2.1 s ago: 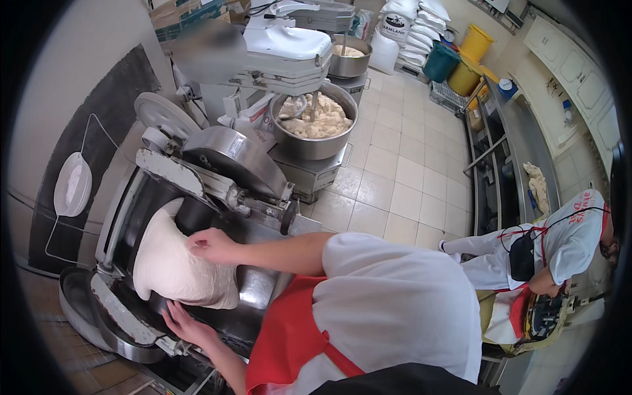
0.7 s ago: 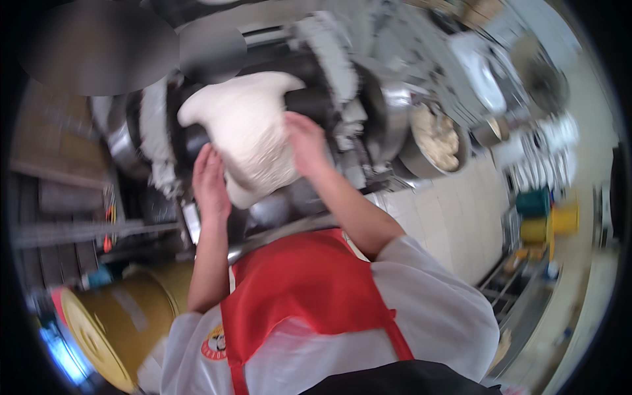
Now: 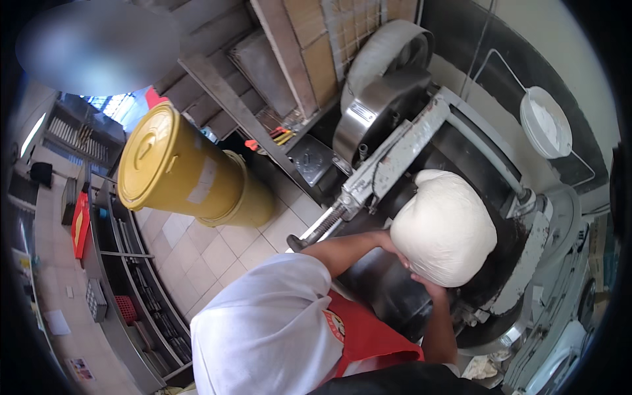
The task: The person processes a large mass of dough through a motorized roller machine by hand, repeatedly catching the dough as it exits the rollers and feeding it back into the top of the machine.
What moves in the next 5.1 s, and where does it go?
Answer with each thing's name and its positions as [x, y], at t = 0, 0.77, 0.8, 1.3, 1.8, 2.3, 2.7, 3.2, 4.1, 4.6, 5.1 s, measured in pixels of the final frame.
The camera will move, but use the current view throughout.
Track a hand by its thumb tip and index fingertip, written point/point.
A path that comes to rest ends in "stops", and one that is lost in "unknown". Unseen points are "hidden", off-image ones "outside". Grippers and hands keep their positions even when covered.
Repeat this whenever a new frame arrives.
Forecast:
left hand: [405, 268]/[417, 249] [391, 239]/[385, 222] [389, 244]/[382, 229] [406, 268]/[404, 231] [427, 248]/[420, 237] [386, 259]/[378, 239] [392, 263]/[404, 248] [421, 239]/[420, 225] [407, 267]/[421, 242] [421, 234]/[417, 210] [396, 267]/[384, 241]
right hand: [413, 277]/[422, 258] [451, 288]/[456, 281] [445, 291]/[449, 285] [415, 275]/[424, 260] [446, 268]/[457, 260] [428, 278]/[438, 281] [399, 277]/[409, 257] [455, 258]/[455, 251] [417, 275]/[427, 258] [463, 271]/[467, 259] [413, 281]/[431, 275]

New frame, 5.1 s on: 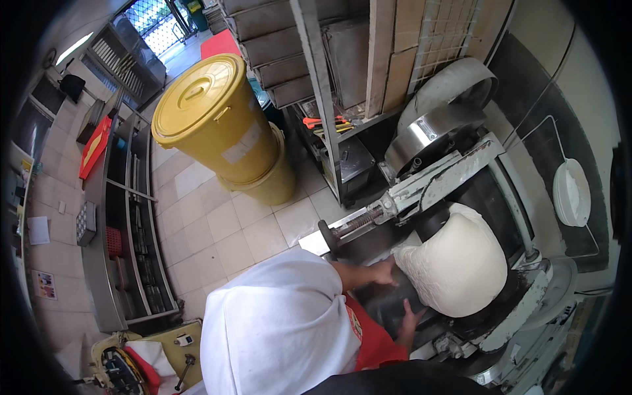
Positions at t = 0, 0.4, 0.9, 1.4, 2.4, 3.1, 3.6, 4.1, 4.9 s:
large mass of white dough: [457, 265] [457, 269] [452, 271] [443, 251] [456, 268] [445, 244] [454, 268] [448, 247] [451, 269]
left hand: [397, 285]/[393, 257] [408, 293]/[427, 280] [441, 262]/[443, 248] [393, 277]/[393, 257] [410, 252]/[416, 230] [395, 266]/[407, 255] [433, 244]/[437, 233] [395, 276]/[394, 252] [441, 242]/[442, 235]
right hand: [407, 303]/[424, 304] [409, 299]/[421, 287] [459, 296]/[462, 290] [401, 294]/[418, 300] [446, 308]/[453, 305] [411, 290]/[426, 276] [466, 294]/[468, 291] [408, 293]/[430, 301] [464, 293]/[467, 288]

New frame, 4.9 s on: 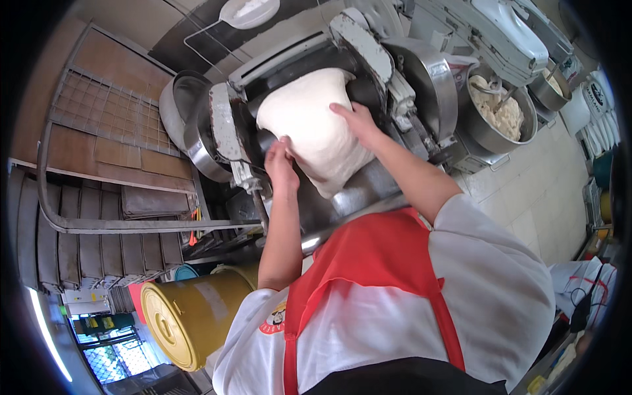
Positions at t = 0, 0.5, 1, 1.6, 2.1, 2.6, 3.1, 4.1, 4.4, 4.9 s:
large mass of white dough: [314, 126] [312, 125] [307, 126] [313, 124] [295, 130] [302, 121] [316, 119] [308, 120] [307, 124] [308, 130]
left hand: [285, 140]/[285, 138] [329, 187]/[316, 187] [320, 180]/[317, 165] [278, 174]/[270, 172] [328, 173]/[317, 167] [309, 160]/[301, 152] [319, 189]/[304, 190] [311, 136]/[303, 136] [289, 157]/[272, 150] [334, 174]/[322, 165]
right hand: [336, 111]/[339, 107] [360, 158]/[371, 147] [340, 163]/[334, 151] [348, 128]/[350, 123] [337, 170]/[339, 146] [328, 142]/[332, 133] [366, 140]/[370, 134] [340, 120]/[337, 121] [348, 117]/[346, 110] [347, 169]/[344, 153]

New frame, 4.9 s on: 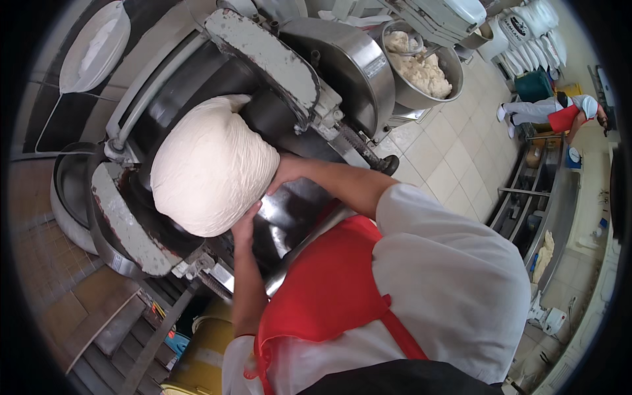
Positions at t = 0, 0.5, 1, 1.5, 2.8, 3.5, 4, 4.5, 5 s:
large mass of white dough: [211, 166] [208, 166] [235, 185] [215, 161] [218, 162] [218, 168] [223, 159] [226, 151] [224, 173]
left hand: [261, 205]/[241, 195] [227, 206]/[230, 194] [220, 215]/[207, 206] [268, 220]/[257, 219] [255, 223]/[246, 224] [240, 207]/[228, 193] [240, 226]/[227, 225] [266, 202]/[256, 183] [211, 201]/[213, 198]
right hand: [273, 196]/[260, 174] [250, 196]/[251, 185] [244, 160]/[250, 149] [283, 190]/[293, 162] [288, 184]/[294, 163] [259, 182]/[255, 161] [288, 157]/[286, 150] [273, 190]/[260, 171] [246, 146]/[245, 146]

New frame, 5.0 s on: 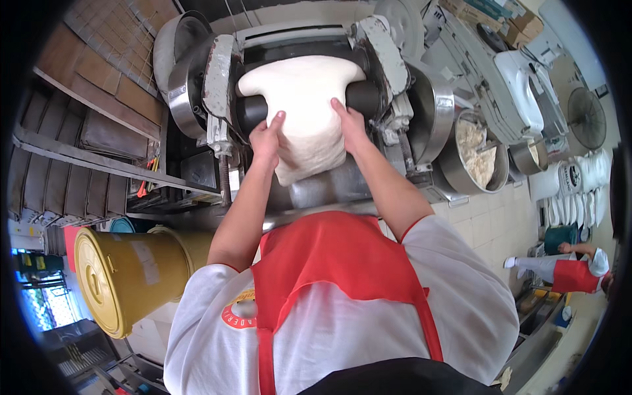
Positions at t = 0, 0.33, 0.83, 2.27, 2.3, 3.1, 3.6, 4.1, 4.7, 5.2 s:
large mass of white dough: [304, 111] [297, 108] [298, 116] [300, 113] [301, 112] [299, 104] [292, 117] [298, 108] [299, 114] [304, 103]
left hand: [281, 118]/[281, 121] [272, 169]/[266, 165] [309, 161]/[301, 149] [302, 170]/[306, 150] [301, 170]/[306, 150] [270, 163]/[255, 154] [295, 166]/[294, 152] [278, 122]/[276, 119] [306, 167]/[289, 157] [292, 144]/[287, 133]
right hand: [334, 103]/[329, 109] [359, 138]/[358, 136] [315, 162]/[319, 142] [323, 165]/[318, 149] [322, 164]/[316, 149] [339, 132]/[348, 125] [313, 160]/[308, 147] [325, 112]/[327, 109] [322, 162]/[339, 141] [316, 130]/[318, 123]

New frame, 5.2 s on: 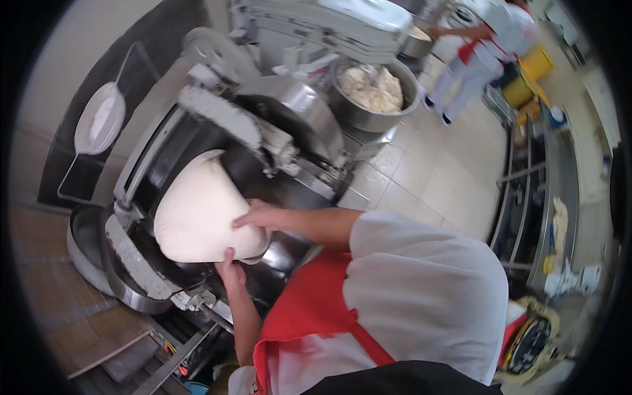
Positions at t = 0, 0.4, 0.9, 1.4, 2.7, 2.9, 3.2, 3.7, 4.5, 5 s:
large mass of white dough: [205, 212] [215, 222] [206, 219] [204, 216] [207, 217] [205, 226] [204, 220] [211, 220] [205, 224] [207, 224]
left hand: [230, 248]/[219, 239] [199, 270]/[190, 264] [253, 246]/[239, 242] [229, 256]/[218, 245] [234, 250]/[226, 238] [209, 250]/[209, 244] [225, 276]/[213, 274] [252, 247]/[242, 239] [200, 266]/[190, 260] [257, 247]/[242, 248]
right hand: [233, 229]/[229, 215] [237, 209]/[236, 205] [258, 239]/[246, 213] [231, 229]/[226, 213] [241, 227]/[235, 217] [219, 211]/[219, 208] [239, 201]/[237, 193] [260, 242]/[251, 231] [226, 211]/[228, 198] [262, 237]/[265, 206]

